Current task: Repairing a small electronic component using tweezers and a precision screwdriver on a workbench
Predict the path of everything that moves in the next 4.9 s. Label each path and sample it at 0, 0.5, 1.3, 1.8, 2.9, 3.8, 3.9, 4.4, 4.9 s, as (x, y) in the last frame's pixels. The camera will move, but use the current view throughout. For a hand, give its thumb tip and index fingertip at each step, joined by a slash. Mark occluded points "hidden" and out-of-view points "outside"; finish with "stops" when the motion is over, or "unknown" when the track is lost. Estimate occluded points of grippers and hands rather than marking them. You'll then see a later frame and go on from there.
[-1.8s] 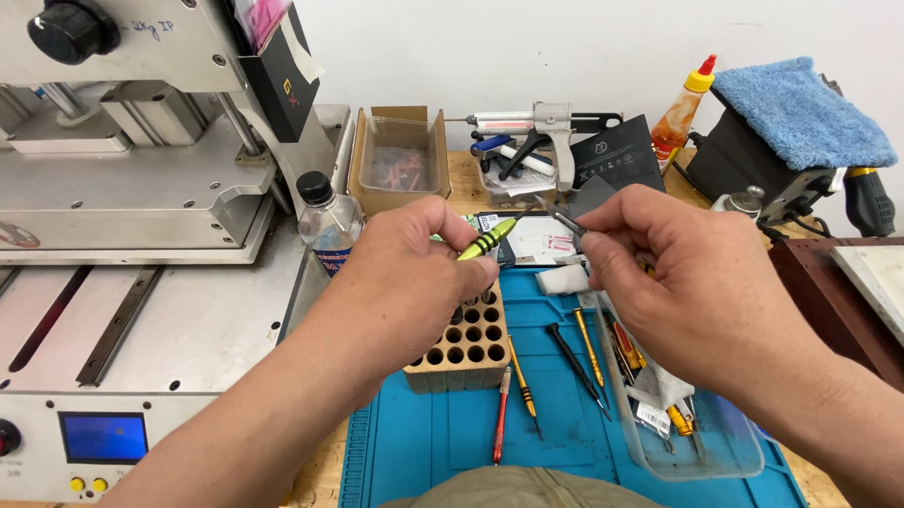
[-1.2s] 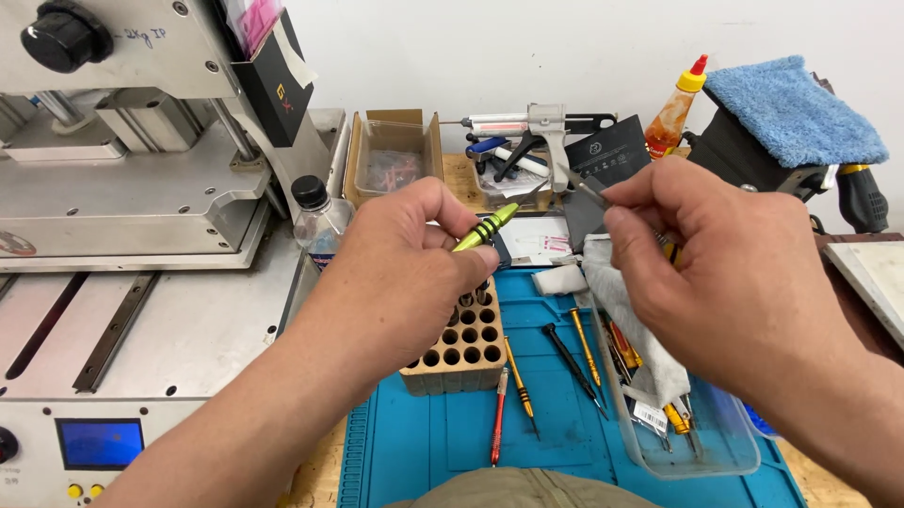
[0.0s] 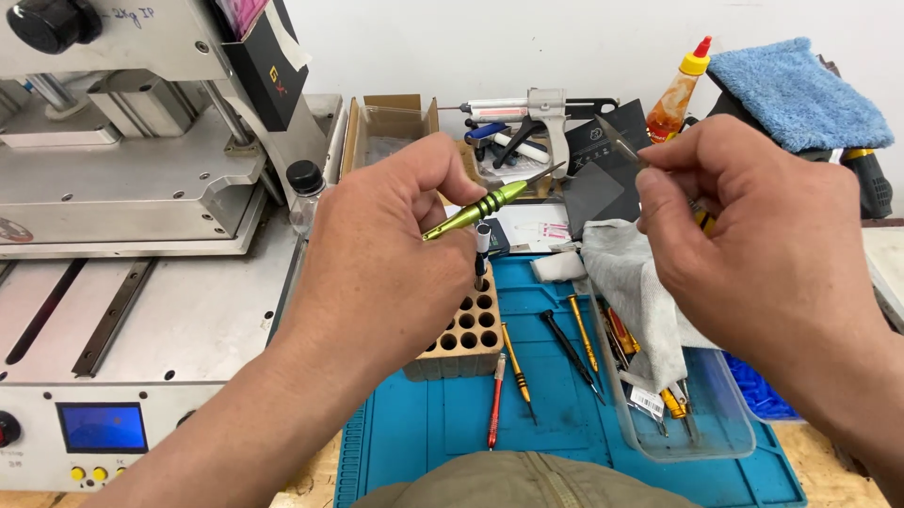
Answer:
green precision screwdriver: (470, 214) (470, 208) (467, 224) (473, 226) (465, 217) (492, 212) (492, 207) (500, 186) (497, 189)
slim metal blade tool with yellow handle: (641, 165) (592, 202) (582, 213) (611, 198) (613, 216) (631, 182) (622, 186) (611, 194) (628, 170)
left hand: (452, 244)/(471, 229) (436, 238)/(466, 225) (439, 244)/(471, 233) (439, 255)/(472, 231) (429, 250)/(460, 220) (471, 189)/(444, 265) (473, 189)/(445, 270) (484, 190)/(507, 216) (479, 190)/(501, 227)
right hand: (655, 182)/(647, 172) (602, 218)/(596, 206) (592, 229)/(588, 223) (617, 214)/(620, 200) (639, 230)/(598, 198) (644, 196)/(617, 179) (638, 199)/(611, 181) (622, 203)/(593, 196) (646, 181)/(611, 180)

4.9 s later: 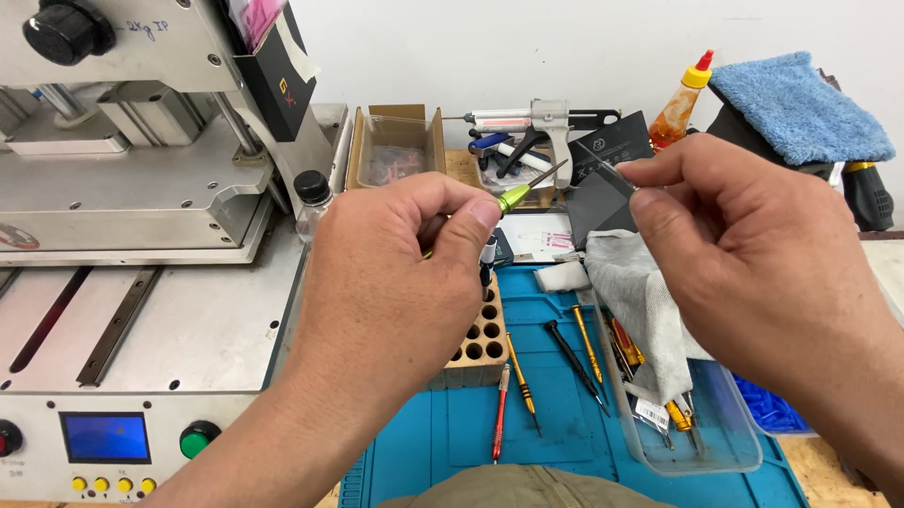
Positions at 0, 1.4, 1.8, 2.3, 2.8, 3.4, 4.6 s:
slim metal blade tool with yellow handle: (631, 186) (602, 212) (600, 208) (636, 182) (625, 198) (618, 207) (617, 213)
right hand: (649, 197)/(615, 196) (618, 222)/(585, 214) (617, 217)/(584, 212) (657, 191)/(627, 187) (645, 206)/(612, 187) (631, 215)/(602, 201) (632, 219)/(607, 210)

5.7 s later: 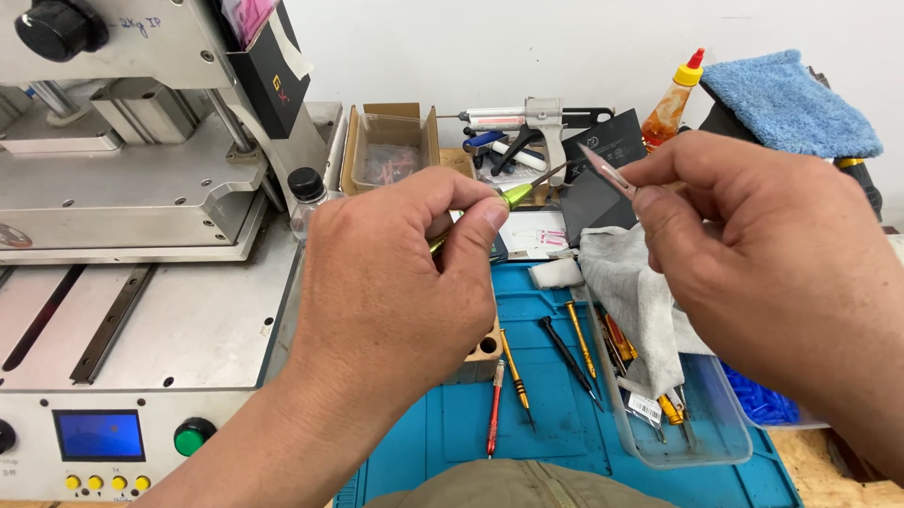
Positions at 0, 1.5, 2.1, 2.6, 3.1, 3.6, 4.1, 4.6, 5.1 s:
green precision screwdriver: (506, 200) (496, 195) (492, 209) (485, 205) (489, 206) (490, 205) (485, 210) (459, 225) (481, 227)
slim metal blade tool with yellow handle: (630, 190) (613, 200) (597, 220) (604, 208) (625, 200) (609, 200) (585, 216) (595, 189) (580, 209)
left hand: (493, 207)/(499, 218) (487, 200)/(487, 203) (483, 211)/(487, 208) (477, 209)/(481, 209) (476, 212)/(484, 218) (472, 206)/(489, 226) (468, 200)/(462, 273) (442, 201)/(431, 282) (468, 200)/(508, 254)
right hand: (652, 192)/(616, 200) (637, 204)/(600, 214) (614, 222)/(587, 244) (626, 215)/(597, 210) (644, 210)/(618, 204) (625, 209)/(604, 190) (602, 223)/(573, 200) (609, 202)/(587, 181) (592, 228)/(570, 206)

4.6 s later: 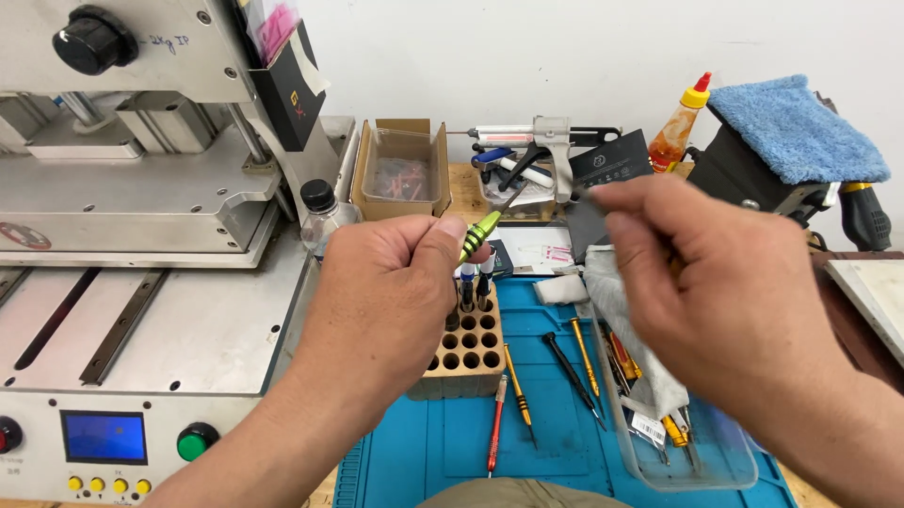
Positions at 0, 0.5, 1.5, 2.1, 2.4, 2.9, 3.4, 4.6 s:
green precision screwdriver: (470, 243) (492, 245) (475, 242) (464, 245) (462, 252) (466, 258) (473, 256) (475, 247)
slim metal blade tool with yellow handle: (605, 210) (589, 230) (582, 218) (565, 218) (584, 212) (563, 228) stops
left hand: (454, 218)/(442, 298) (480, 218)/(518, 272) (457, 213)/(507, 255) (447, 215)/(498, 258) (442, 221)/(495, 263) (452, 230)/(496, 273) (463, 231)/(459, 305) (462, 227)/(431, 302)
right hand: (619, 224)/(597, 203) (601, 248)/(579, 226) (595, 228)/(577, 216) (577, 227)/(558, 210) (593, 221)/(572, 203) (569, 237)/(553, 228) (579, 236)/(556, 235) (577, 238)/(552, 245)

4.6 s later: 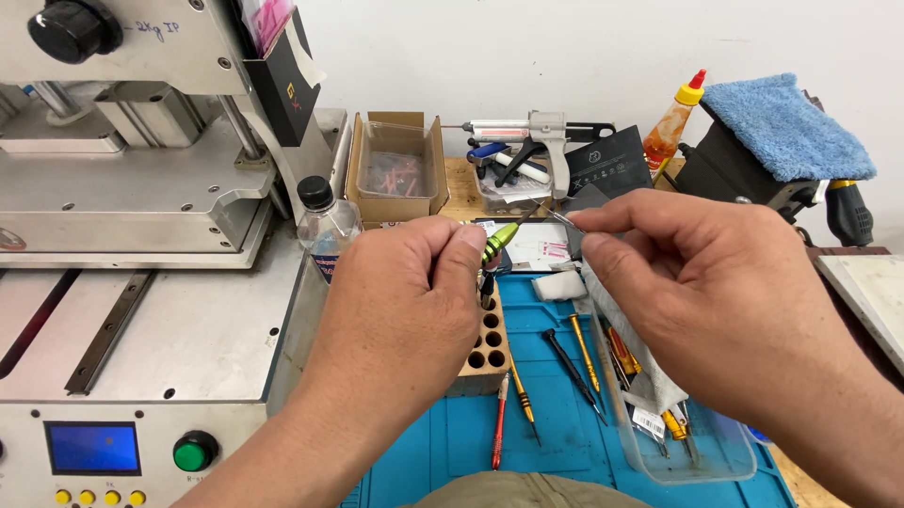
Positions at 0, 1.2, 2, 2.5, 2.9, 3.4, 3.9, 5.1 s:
green precision screwdriver: (490, 248) (497, 240) (501, 234) (503, 233) (505, 232) stops
slim metal blade tool with yellow handle: (581, 231) (590, 231) (596, 220) (589, 228) (595, 224) (607, 216) (601, 220) (597, 232)
left hand: (474, 228)/(446, 306) (482, 222)/(479, 286) (490, 220)/(480, 280) (491, 222)/(485, 275) (491, 220)/(485, 278) (494, 215)/(484, 277) (494, 218)/(484, 271) (495, 218)/(478, 282)
right hand: (593, 239)/(565, 245) (600, 238)/(569, 247) (610, 226)/(579, 236) (601, 239)/(567, 244) (607, 232)/(573, 239) (623, 222)/(600, 222) (621, 229)/(591, 233) (614, 240)/(592, 234)

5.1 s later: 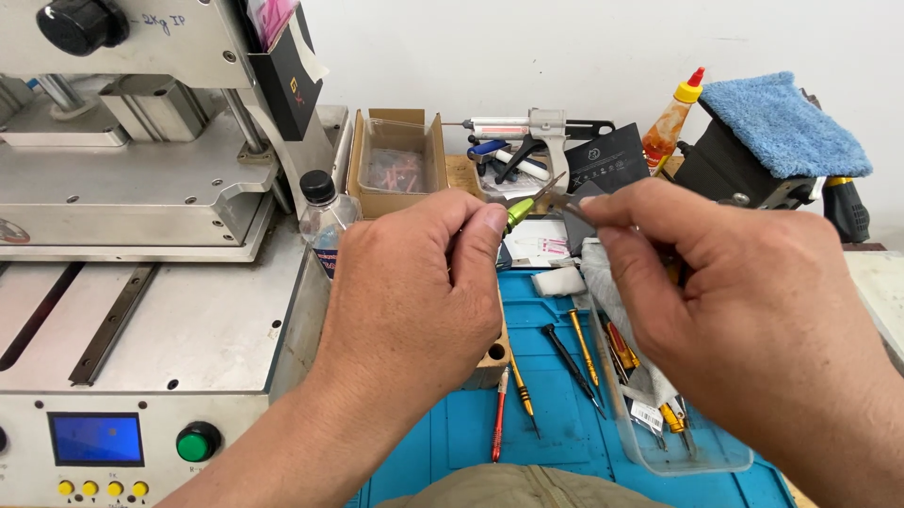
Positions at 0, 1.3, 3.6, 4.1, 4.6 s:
green precision screwdriver: (510, 220) (519, 248) (476, 293) stops
slim metal blade tool with yellow handle: (595, 223) (621, 214) hidden hidden (609, 197)
left hand: (495, 208)/(478, 271) (513, 237)/(526, 292) (531, 264)/(542, 202) (534, 267)/(532, 198) (532, 266)/(536, 197)
right hand: (612, 230)/(590, 225) (636, 222)/(611, 216) unknown

